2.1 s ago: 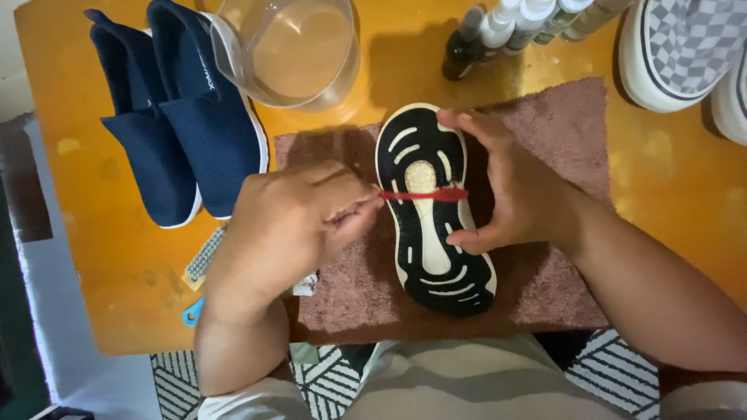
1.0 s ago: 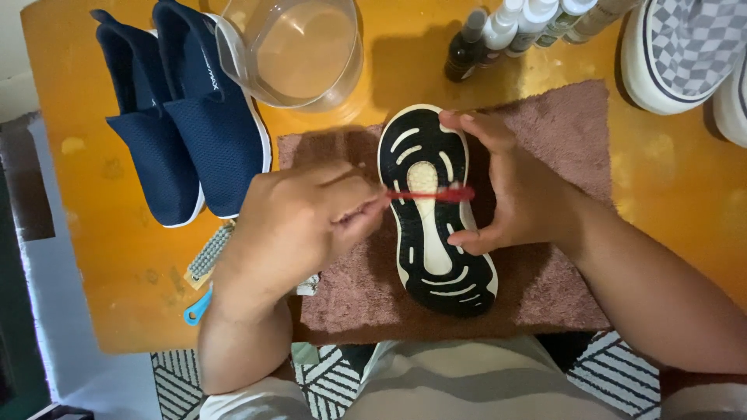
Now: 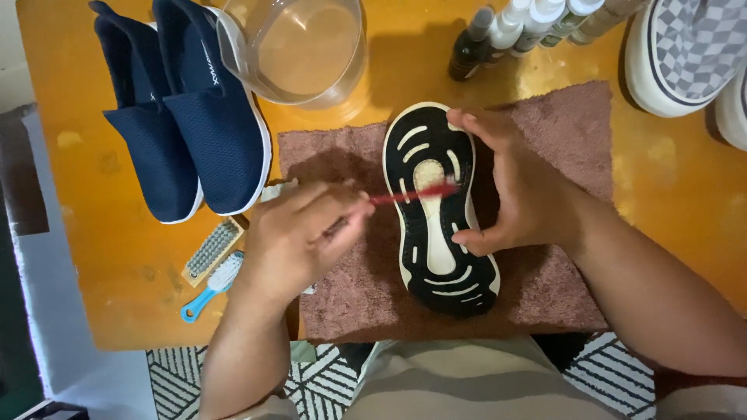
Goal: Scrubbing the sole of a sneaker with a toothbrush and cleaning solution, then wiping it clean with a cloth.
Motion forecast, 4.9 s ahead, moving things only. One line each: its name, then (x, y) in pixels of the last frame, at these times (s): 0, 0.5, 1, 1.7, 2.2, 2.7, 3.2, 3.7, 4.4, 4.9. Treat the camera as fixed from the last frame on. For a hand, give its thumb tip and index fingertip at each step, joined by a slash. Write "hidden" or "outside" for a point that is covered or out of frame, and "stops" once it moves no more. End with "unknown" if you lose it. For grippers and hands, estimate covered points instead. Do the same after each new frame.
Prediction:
red toothbrush: (391, 198) (382, 190) (383, 186) (388, 186) (392, 200) (396, 202) (401, 198) (374, 185) (377, 208) (369, 203)
left hand: (365, 208)/(359, 204) (360, 206)/(355, 201) (360, 204)/(357, 198) (366, 200)/(355, 202) (368, 206)/(359, 208) (369, 209)/(364, 206) (375, 204)/(371, 203) (352, 203)/(346, 201) (353, 213)/(346, 215) (342, 210)/(332, 217)

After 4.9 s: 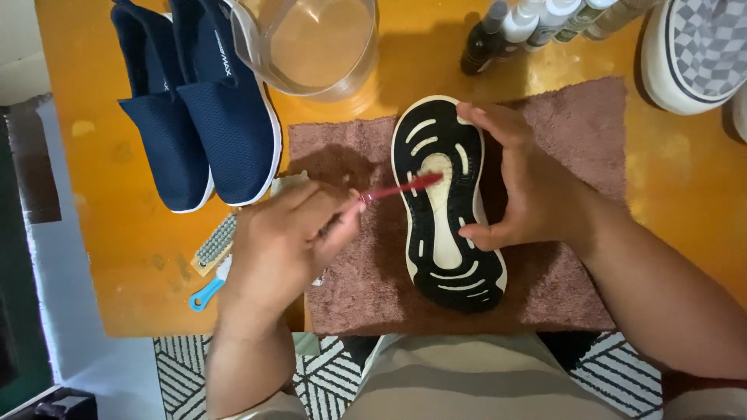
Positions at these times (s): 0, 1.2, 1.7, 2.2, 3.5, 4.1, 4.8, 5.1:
red toothbrush: (381, 194) (368, 207) (366, 208) (365, 210) (354, 209) (354, 213) (360, 201) (367, 208)
left hand: (354, 200)/(343, 207) (345, 217)/(341, 213) (343, 218)/(339, 215) (344, 218)/(333, 224) (335, 220)/(331, 215) (333, 223)/(331, 214) (339, 216)/(333, 209) (346, 218)/(340, 209)

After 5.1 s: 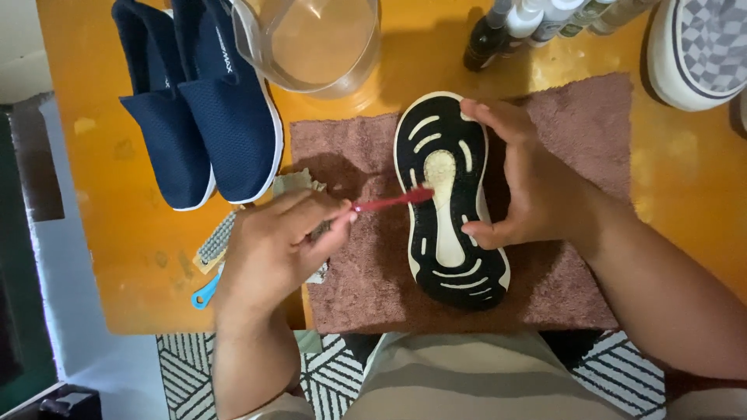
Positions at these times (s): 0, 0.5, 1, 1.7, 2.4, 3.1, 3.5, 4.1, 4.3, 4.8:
red toothbrush: (370, 205) (372, 199) (374, 187) (394, 199) (414, 192) (417, 183) (415, 194) (412, 191) (424, 193) (384, 176)
left hand: (349, 216)/(343, 206) (351, 211)/(343, 206) (350, 201)/(342, 205) (370, 209)/(363, 203) (386, 201)/(380, 197) (389, 197)/(386, 192) (387, 201)/(382, 198) (385, 200)/(382, 193) (393, 207)/(391, 197) (362, 199)/(359, 191)

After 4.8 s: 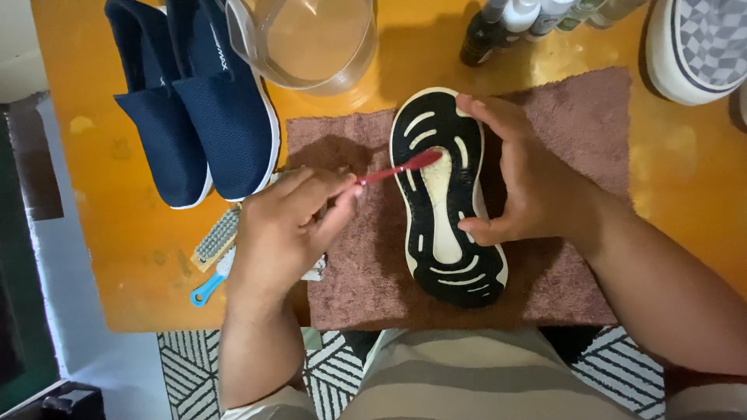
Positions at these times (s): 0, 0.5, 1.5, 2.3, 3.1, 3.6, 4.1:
red toothbrush: (379, 175) (367, 188) (365, 208) (362, 206) (360, 206) (355, 196) (354, 202)
left hand: (358, 198)/(354, 189) (346, 211)/(344, 201) (346, 222)/(346, 209) (341, 218)/(339, 209) (340, 220)/(337, 212) (335, 214)/(330, 208) (334, 217)/(329, 213)

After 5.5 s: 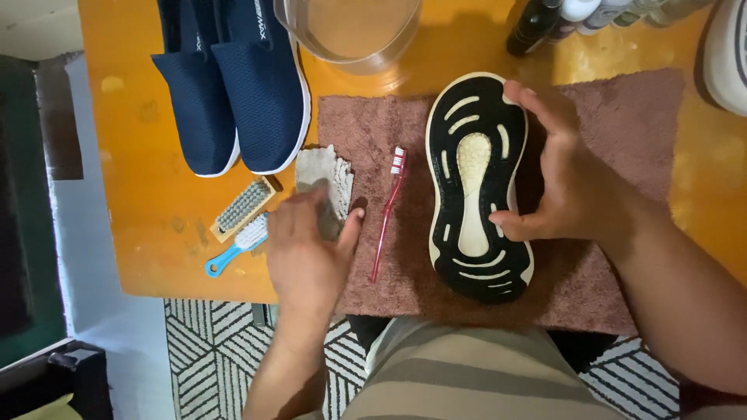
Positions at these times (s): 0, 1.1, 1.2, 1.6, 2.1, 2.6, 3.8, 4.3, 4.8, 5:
small grey-white cloth: (323, 192) (479, 161) (478, 161) (471, 190) (452, 206) (502, 154) (466, 152) (427, 142) (494, 104) (494, 127)
left hand: (360, 213)/(325, 193) (417, 182)/(470, 137) (416, 186)/(475, 144) (423, 201)/(469, 178) (406, 220)/(434, 178) (475, 178)/(515, 146) (401, 186)/(453, 148) (397, 178)/(421, 138) (459, 135)/(493, 96) (445, 166)/(490, 121)
right hand: (494, 219)/(523, 91) (492, 222)/(527, 95) (493, 217)/(523, 95) (488, 238)/(512, 97) (490, 223)/(511, 98) (492, 220)/(555, 78) (485, 223)/(543, 84) (486, 224)/(544, 86) (484, 224)/(543, 74) (485, 226)/(553, 83)

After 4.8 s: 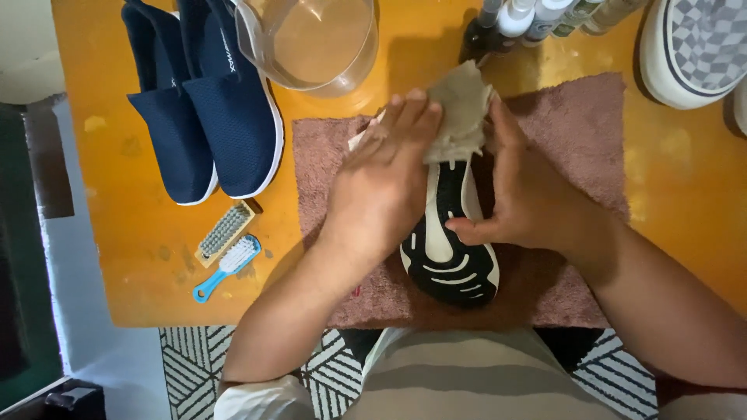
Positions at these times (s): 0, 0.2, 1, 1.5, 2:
small grey-white cloth: (439, 117) (443, 138) (421, 232) (302, 222) (290, 231)
sneaker with black and white sole: (440, 197) (436, 198) (422, 207) (416, 218) (416, 218)
left hand: (410, 147)/(434, 110) (403, 178)/(436, 133) (374, 249)/(396, 226) (284, 222)/(275, 192) (381, 282)/(364, 250)
right hand: (443, 229)/(478, 86) (447, 231)/(489, 94) (444, 240)/(444, 109) (454, 206)/(408, 176) (472, 150)/(386, 150)

